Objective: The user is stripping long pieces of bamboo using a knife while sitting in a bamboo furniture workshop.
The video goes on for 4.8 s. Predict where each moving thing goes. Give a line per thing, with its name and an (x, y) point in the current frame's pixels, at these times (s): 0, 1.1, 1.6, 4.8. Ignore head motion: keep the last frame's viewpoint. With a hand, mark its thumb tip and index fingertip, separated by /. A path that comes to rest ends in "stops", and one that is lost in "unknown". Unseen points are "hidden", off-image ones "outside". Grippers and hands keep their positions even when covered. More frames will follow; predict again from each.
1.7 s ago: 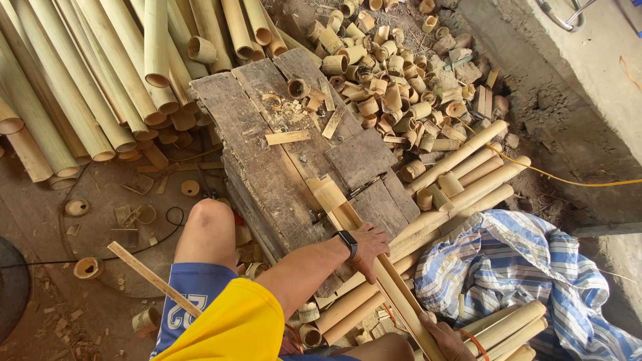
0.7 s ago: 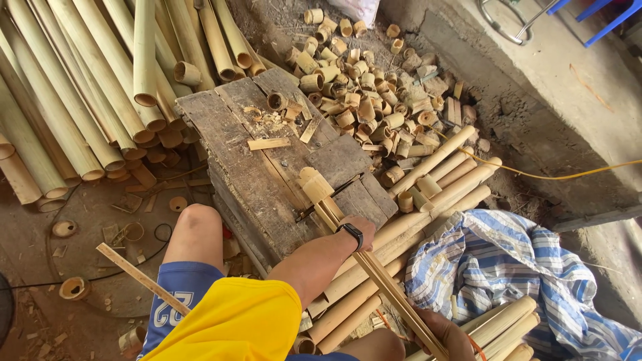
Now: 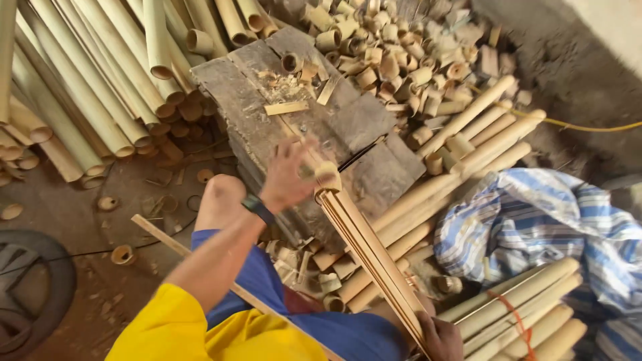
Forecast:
bundle of tan split bamboo: (373, 263) outside outside hidden
short bamboo node offcut: (323, 174) (352, 261) (368, 291) (492, 260)
shorter thin bamboo measuring stick: (381, 261) outside outside (372, 298)
left hand: (332, 178)/(315, 142) (421, 271)/(418, 284) (403, 331)/(421, 318) (241, 229)/(268, 222)
right hand: (424, 319)/(421, 324) outside outside (394, 360)/(400, 346)

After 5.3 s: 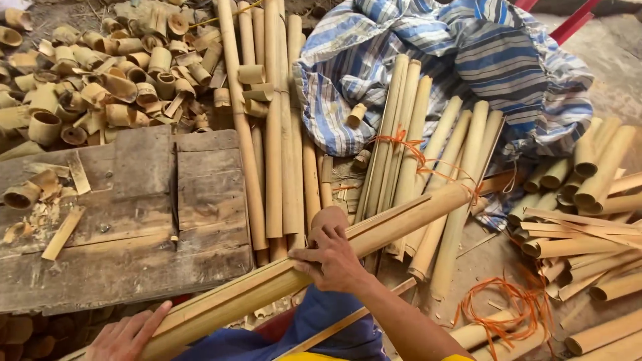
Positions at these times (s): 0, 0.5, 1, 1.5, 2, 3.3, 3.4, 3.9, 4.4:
shorter thin bamboo measuring stick: (296, 263) (319, 240) (272, 220) (285, 256) outside stops
longer thin bamboo measuring stick: (346, 321) (346, 321) (346, 321) (346, 321) outside (269, 280) (272, 277) (254, 265) (226, 226)
bundle of greenish split bamboo: (276, 281) (278, 263) (270, 238) (209, 274) (225, 245) (245, 271) (243, 273) (262, 261) (268, 218)
left hand: (161, 347)/(165, 297) (154, 318)/(151, 268) (216, 282)/(203, 280) (128, 302)/(128, 268) (67, 285)/(87, 263) (99, 317)/(113, 293) (98, 317)/(113, 293) (132, 289)/(131, 284) (242, 245)/(220, 223)
right hand: (297, 267)/(294, 256) (333, 261)/(327, 225) (309, 248)/(296, 213) (291, 265)/(304, 238) outside (306, 255)/(301, 240) (306, 257)/(302, 241) (303, 268)/(296, 230) (328, 226)/(322, 190)

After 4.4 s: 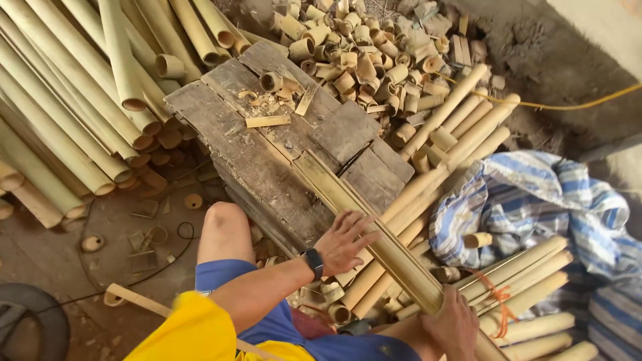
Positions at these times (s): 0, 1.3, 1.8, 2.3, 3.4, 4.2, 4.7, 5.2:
longer thin bamboo measuring stick: (401, 246) hidden hidden hidden hidden hidden (436, 255) (385, 237)
bundle of greenish split bamboo: (396, 259) (388, 237) (394, 224) (410, 246) (406, 238) (401, 240) (411, 257) (367, 255)
curved greenish bamboo offcuts: hidden hidden hidden hidden hidden (310, 166) (324, 150) (324, 150)
left hand: (365, 253)/(379, 229) (381, 236)/(391, 224) (385, 232)/(399, 217) (384, 227)/(395, 212) (380, 225)/(390, 214) (390, 237)/(385, 211) (393, 238)/(385, 214) (314, 210)/(290, 178)

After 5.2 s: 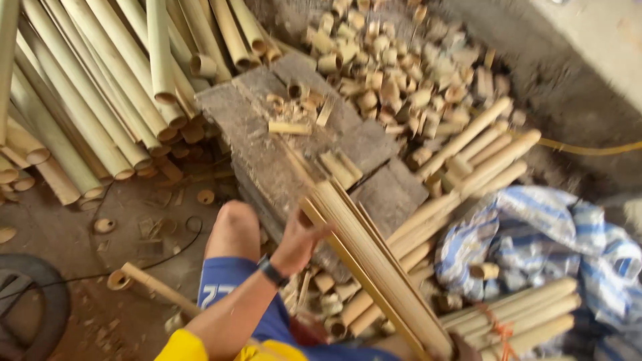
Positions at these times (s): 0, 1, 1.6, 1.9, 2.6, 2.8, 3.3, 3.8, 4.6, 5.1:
longer thin bamboo measuring stick: (391, 256) (388, 287) (391, 352) (399, 335) (383, 302) (388, 306) (377, 317) (393, 304) (415, 287) hidden
bundle of greenish split bamboo: (376, 271) (385, 279) (390, 301) (393, 307) (388, 301) (389, 305) (374, 313) outside hidden hidden
yellowish split bamboo length: hidden hidden hidden hidden hidden hidden hidden hidden (404, 288) (402, 269)
left hand: (332, 220)/(310, 186) (297, 192)/(288, 176) (272, 196)/(267, 184) (272, 205)/(267, 185) (270, 199)/(261, 185) (270, 199)/(258, 192) (269, 208)/(259, 203) (455, 288)/(466, 237) (385, 243)/(378, 252) (378, 274)/(402, 245)
right hand: (436, 356)/(448, 338) (396, 299)/(409, 282) (398, 355)/(407, 357) (404, 337)/(413, 330) (405, 345)/(408, 357) (400, 351)/(389, 337) (433, 355)/(427, 345) outside (407, 327)/(430, 298) (425, 325)/(445, 294)

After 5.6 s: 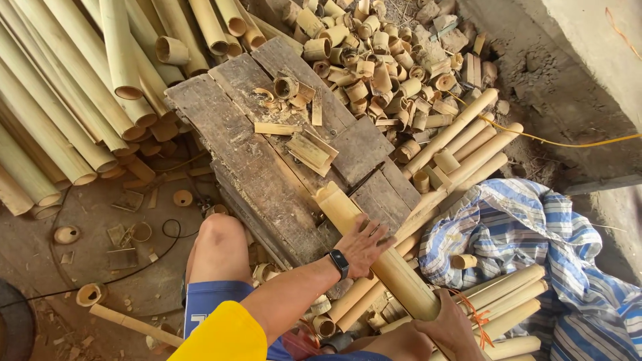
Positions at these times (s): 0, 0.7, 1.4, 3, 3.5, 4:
longer thin bamboo measuring stick: hidden hidden (410, 259) hidden hidden (352, 284)
yellowish split bamboo length: (389, 266) (388, 262) (383, 273) (97, 134) outside outside
short yellow bamboo ring offcut: hidden hidden (327, 200) (326, 105) stops
left hand: (368, 278)/(393, 239) (387, 278)/(395, 241) (370, 284)/(391, 245) (152, 202)/(128, 181) (191, 133)/(164, 115) (242, 154)/(228, 137)
right hand: (415, 324)/(437, 290) (423, 317)/(442, 293) (428, 315)/(425, 301) unknown

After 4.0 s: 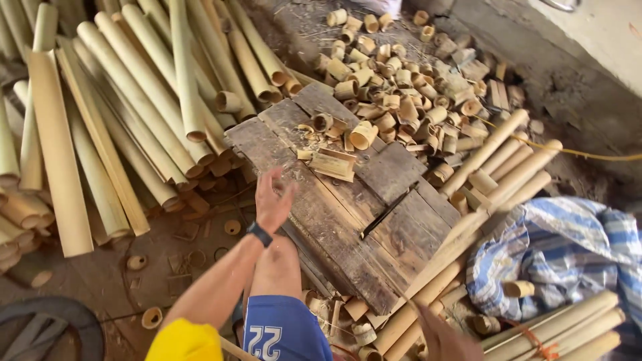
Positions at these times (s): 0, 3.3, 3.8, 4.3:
longer thin bamboo measuring stick: (406, 299) outside outside outside
long yellow bamboo tube: hidden outside (483, 341) (360, 286)
left hand: (294, 183)/(281, 169) outside/(406, 352) (472, 276)/(473, 272) (297, 219)/(310, 213)
right hand: (427, 340)/(413, 327) outside outside outside

